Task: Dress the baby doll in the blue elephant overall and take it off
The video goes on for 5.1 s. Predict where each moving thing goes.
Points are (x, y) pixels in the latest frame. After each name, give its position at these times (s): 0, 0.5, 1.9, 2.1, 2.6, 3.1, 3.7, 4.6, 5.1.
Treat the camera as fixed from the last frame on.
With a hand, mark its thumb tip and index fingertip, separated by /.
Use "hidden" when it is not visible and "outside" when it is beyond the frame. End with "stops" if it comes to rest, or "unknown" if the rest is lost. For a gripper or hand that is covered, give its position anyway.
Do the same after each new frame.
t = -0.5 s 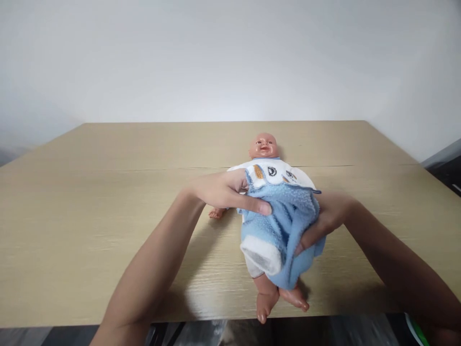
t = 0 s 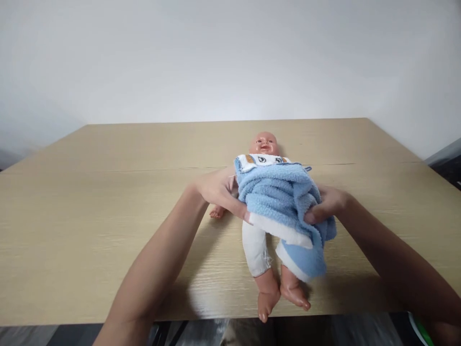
blue elephant overall: (282, 207) (296, 226) (277, 226) (285, 257) (281, 269) (280, 266) (273, 245) (282, 239) (286, 242)
left hand: (269, 196)/(273, 179) (288, 250)/(286, 228) (259, 229)/(256, 214) (262, 259)/(257, 232) (260, 276)/(255, 253) (259, 272)/(255, 250) (251, 254)/(246, 238) (252, 239)/(249, 216) (296, 233)/(290, 221)

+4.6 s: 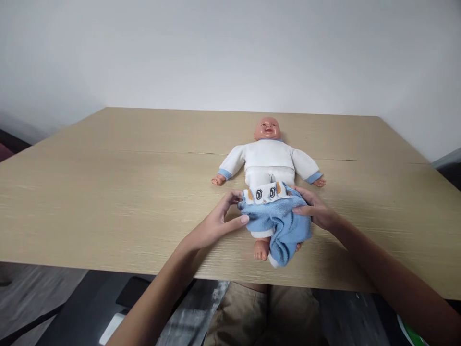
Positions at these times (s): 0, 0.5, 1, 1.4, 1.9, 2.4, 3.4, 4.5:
blue elephant overall: (277, 219) (280, 222) (285, 219) (281, 218) (282, 219) (286, 217) (288, 207) (286, 238)
left hand: (250, 216)/(249, 198) (290, 212)/(286, 204) (280, 228)/(286, 218) (283, 213)/(285, 215) (282, 217)/(283, 219) (274, 235)/(286, 228) (274, 225)/(287, 214) (286, 238)/(295, 219)
right hand: (290, 210)/(282, 196) (297, 215)/(289, 199) (310, 215)/(300, 215) (307, 228)/(296, 225) (303, 214)/(290, 211) unknown

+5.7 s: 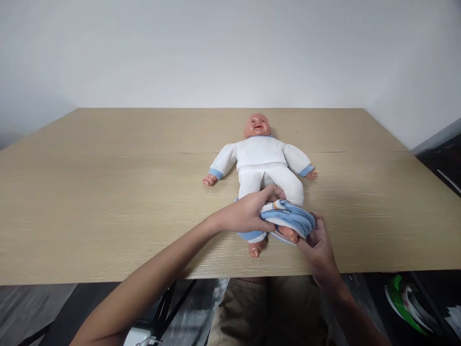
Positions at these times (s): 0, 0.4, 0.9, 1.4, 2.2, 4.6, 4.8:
blue elephant overall: (281, 219) (278, 213) (270, 203) (263, 204) (260, 195) (264, 191) (264, 191)
left hand: (277, 232)/(285, 203) (274, 225)/(272, 210) (251, 195)/(250, 189) (241, 183)/(242, 184) (242, 163)/(245, 169) (236, 179)/(233, 176) (234, 177)/(232, 174)
right hand: (288, 231)/(297, 213) (297, 222)/(298, 214) (289, 185)/(291, 190) (284, 181)/(282, 184) (282, 165)/(280, 173) (284, 172)/(285, 176) (289, 175)/(290, 175)

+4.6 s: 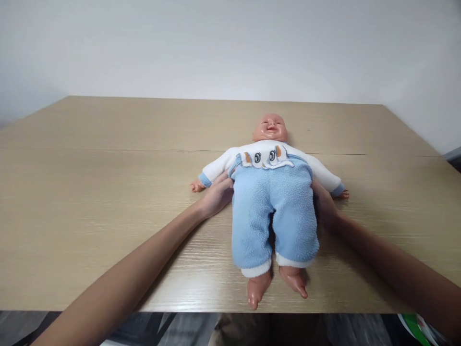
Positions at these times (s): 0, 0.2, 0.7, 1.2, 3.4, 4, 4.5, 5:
blue elephant overall: (273, 200) (273, 201) (269, 206) (268, 206) (268, 204) (269, 208) (270, 208) (271, 212)
baby doll: (272, 180) (273, 179) (269, 184) (269, 184) (269, 184) (269, 184) (269, 184) (274, 190)
left hand: (239, 185)/(236, 180) (237, 182)/(235, 178) (240, 167)/(236, 173) (239, 167)/(236, 171) (226, 163)/(229, 172) (235, 164)/(232, 172) (227, 168)/(229, 165) (226, 168)/(229, 168)
right hand: (298, 179)/(299, 182) (304, 182)/(305, 182) (303, 166)/(301, 172) (300, 169)/(296, 179) (304, 182)/(297, 183) (308, 180)/(307, 174) (280, 108)/(278, 138) (225, 163)/(223, 164)

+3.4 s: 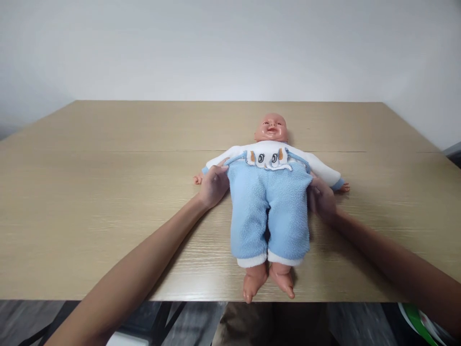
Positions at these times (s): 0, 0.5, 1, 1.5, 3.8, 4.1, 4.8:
baby doll: (269, 180) (269, 180) (269, 180) (274, 188) (270, 182) (271, 183) (271, 185)
right hand: (303, 178)/(297, 180) (307, 176)/(306, 171) (278, 108)/(278, 137) (227, 161)/(225, 163) (255, 150)/(266, 147) (254, 147)/(265, 149) (263, 159)/(272, 162)

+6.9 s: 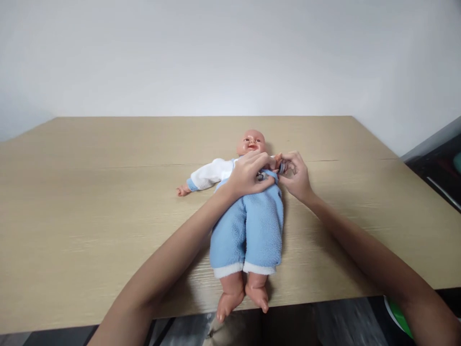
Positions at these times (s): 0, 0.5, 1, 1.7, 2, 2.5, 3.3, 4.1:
blue elephant overall: (249, 216) (248, 216) (248, 216) (248, 215) (249, 218) (249, 216) (249, 215) (251, 207)
left hand: (271, 176)/(271, 171) (270, 166)/(266, 166) (274, 162)/(261, 170) (263, 157)/(257, 161) (262, 163)/(262, 158) (268, 166)/(266, 162) (250, 176)/(249, 172) (223, 177)/(221, 182)
right hand: (272, 171)/(280, 161) (272, 175)/(273, 180) (280, 166)/(283, 172) (270, 148)/(267, 167) (272, 163)/(274, 166) (304, 181)/(305, 175) (285, 192)/(281, 188) (281, 183)/(283, 182)

